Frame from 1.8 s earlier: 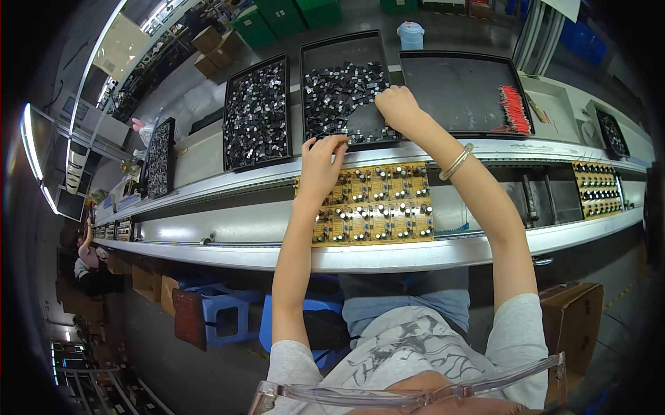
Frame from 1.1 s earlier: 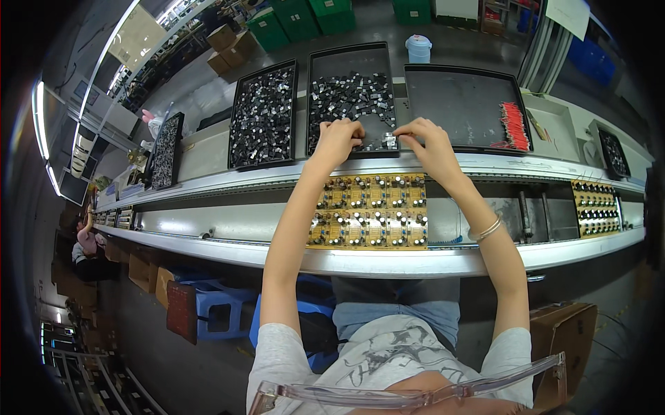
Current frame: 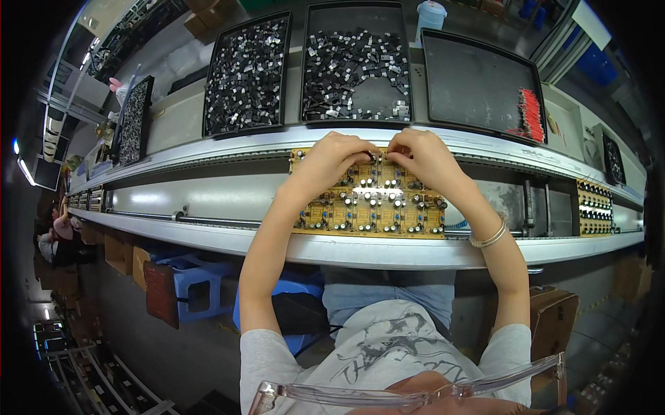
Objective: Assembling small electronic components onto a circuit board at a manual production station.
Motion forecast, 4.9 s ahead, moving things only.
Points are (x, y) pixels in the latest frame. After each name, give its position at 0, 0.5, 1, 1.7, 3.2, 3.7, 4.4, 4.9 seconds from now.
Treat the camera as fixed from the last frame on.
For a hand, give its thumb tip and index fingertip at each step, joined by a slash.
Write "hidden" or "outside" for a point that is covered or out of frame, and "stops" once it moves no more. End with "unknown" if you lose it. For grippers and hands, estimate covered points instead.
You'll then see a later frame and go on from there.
small black transistor: hidden hidden hidden hidden (436, 117) (438, 185) (447, 194) (452, 204)
small black transistor: hidden hidden hidden hidden (399, 107) (415, 127) (428, 193) (432, 201)
left hand: (370, 160)/(377, 152) (367, 154)/(365, 151) (366, 157)/(365, 154) (371, 157)/(371, 155) (395, 112)/(396, 100) (412, 129)/(410, 124) (424, 196)/(425, 187) (425, 204)/(430, 198)
right hand: (389, 157)/(393, 153) (391, 160)/(398, 157) (392, 155)/(396, 140) (399, 144)/(402, 131) (438, 121)/(441, 111) (446, 184)/(444, 175) (455, 204)/(453, 204) (461, 206)/(458, 201)

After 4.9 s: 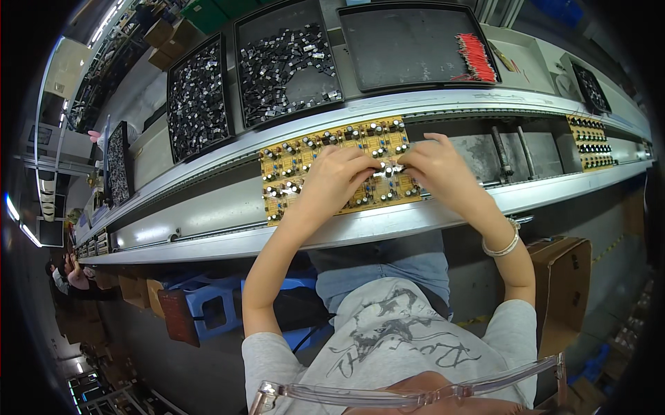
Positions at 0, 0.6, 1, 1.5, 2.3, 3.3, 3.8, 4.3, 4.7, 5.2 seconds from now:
small black transistor: (401, 167) (407, 171) (411, 174) (416, 178) (439, 187) (411, 179) (417, 163) stops
small black transistor: (378, 169) hidden hidden hidden hidden hidden hidden hidden (395, 165) (405, 163)
left hand: (371, 174)/(375, 167) (385, 203)/(391, 197) (401, 250)/(397, 246) (394, 233)/(384, 236) (391, 223)/(383, 222) unknown
right hand: (410, 166)/(406, 162) (447, 174)/(440, 168) (428, 175)/(427, 161) (417, 190)/(419, 168) (438, 189)/(441, 180) (418, 183)/(418, 175) (427, 162)/(422, 155) (422, 166)/(426, 161) stops

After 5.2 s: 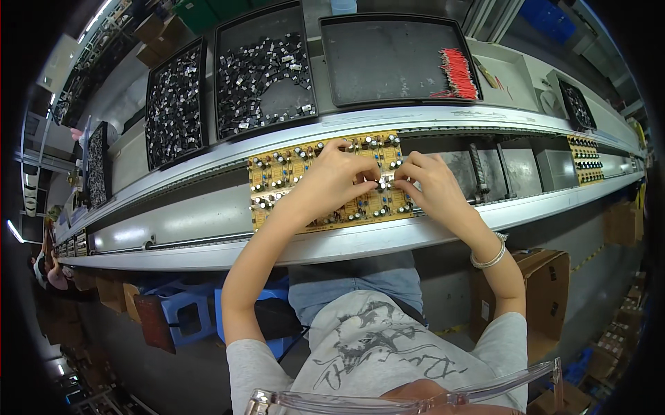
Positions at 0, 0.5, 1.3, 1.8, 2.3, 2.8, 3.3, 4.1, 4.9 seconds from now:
small black transistor: hidden hidden hidden hidden hidden hidden hidden (381, 122) (388, 179)
small black transistor: hidden hidden hidden hidden hidden hidden hidden (260, 58) (347, 128)
left hand: (371, 186)/(371, 180) (372, 187)/(371, 181) (374, 187)/(376, 183) (378, 186)/(377, 184) (381, 189)/(381, 182) (374, 183)/(375, 179) (223, 367)/(300, 289) (266, 65)/(263, 51) (342, 132)/(345, 125)
right hand: (400, 185)/(403, 179) (398, 186)/(403, 180) (456, 344)/(446, 344) (458, 378)/(446, 371) (419, 179)/(419, 174) (304, 88)/(306, 76) (309, 80)/(305, 77) (386, 123)/(374, 113) (396, 180)/(392, 173)

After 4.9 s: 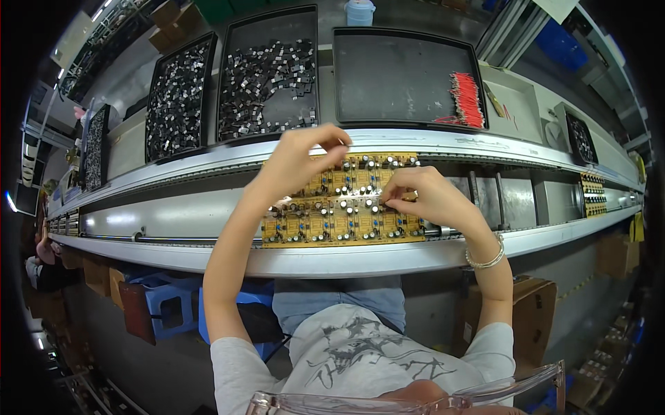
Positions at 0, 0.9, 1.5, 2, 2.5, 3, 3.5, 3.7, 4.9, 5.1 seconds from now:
small black transistor: (383, 202) (365, 209) (368, 208) hidden hidden hidden hidden hidden hidden hidden
small black transistor: (347, 147) (349, 195) (355, 205) hidden hidden hidden hidden hidden hidden hidden
small black transistor: hidden hidden hidden hidden hidden hidden hidden hidden (328, 101) (355, 119)
left hand: (342, 151)/(345, 144) (343, 199)/(341, 190) (346, 212)/(346, 205) (349, 207)/(362, 186) (349, 204)/(373, 167) (350, 203)/(378, 162) (349, 202)/(387, 166) (359, 209)/(398, 176) (273, 95)/(270, 87) (273, 91)/(270, 87)
right hand: (391, 204)/(388, 197) (374, 212)/(373, 208) (377, 212)/(374, 204) (381, 195)/(378, 177) (384, 190)/(382, 171) (387, 188)/(384, 169) (406, 171)/(405, 153) (430, 138)/(431, 122) (332, 108)/(327, 95) (360, 125)/(356, 113)

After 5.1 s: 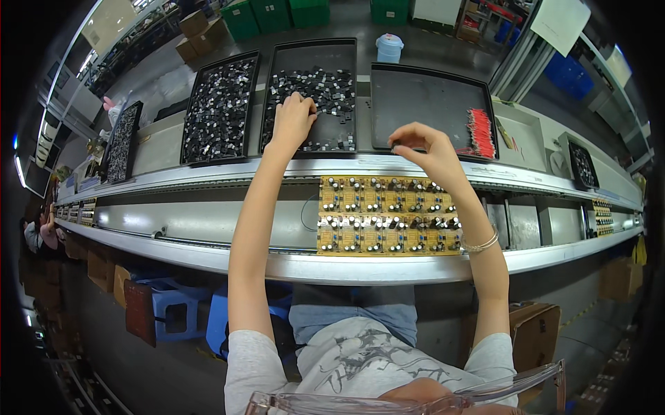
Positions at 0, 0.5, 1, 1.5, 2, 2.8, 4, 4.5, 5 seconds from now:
small black transistor: (392, 145) (371, 182) (374, 185) (374, 184) (376, 185) (384, 185) hidden hidden hidden
small black transistor: (315, 112) (359, 168) (358, 178) (356, 179) (359, 181) (360, 180) hidden hidden hidden
left hand: (314, 114)/(311, 109) (356, 174)/(357, 166) (354, 181)/(356, 174) (354, 181)/(356, 172) (356, 183)/(355, 180) (358, 184)/(360, 176) (277, 125)/(275, 123) (293, 129)/(293, 126) (296, 121)/(297, 119)
right hand: (395, 150)/(392, 141) (377, 185)/(374, 181) (379, 186)/(378, 184) (380, 183)/(381, 180) (383, 184)/(383, 183) (382, 184)/(381, 170) (308, 141)/(312, 132) (306, 139)/(304, 132) (318, 133)/(314, 126)

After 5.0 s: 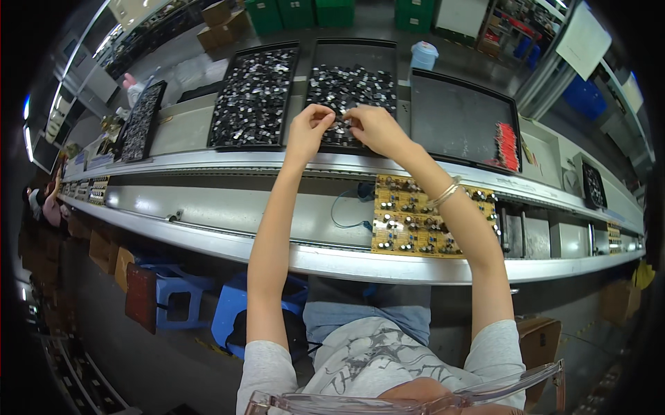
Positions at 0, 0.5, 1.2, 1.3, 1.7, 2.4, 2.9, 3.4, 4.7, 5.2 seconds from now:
small black transistor: (346, 123) (423, 222) (423, 223) (423, 224) (423, 224) (427, 224) hidden hidden hidden hidden
small black transistor: (335, 114) (410, 210) (408, 219) (408, 219) (408, 220) (411, 221) (413, 224) (415, 225) hidden hidden
left hand: (333, 116)/(332, 114) (406, 210)/(405, 204) (402, 220)/(402, 215) (402, 220)/(402, 215) (403, 222)/(401, 216) (405, 223)/(404, 219) (408, 226)/(408, 221) (409, 226)/(410, 221) unknown
right hand: (353, 130)/(349, 123) (431, 222)/(429, 216) (430, 226)/(430, 225) (430, 226)/(430, 226) (429, 226)/(429, 225) (432, 226)/(432, 224) (431, 228)/(430, 214) (449, 218)/(448, 201) (340, 120)/(341, 113) (349, 118)/(347, 113)

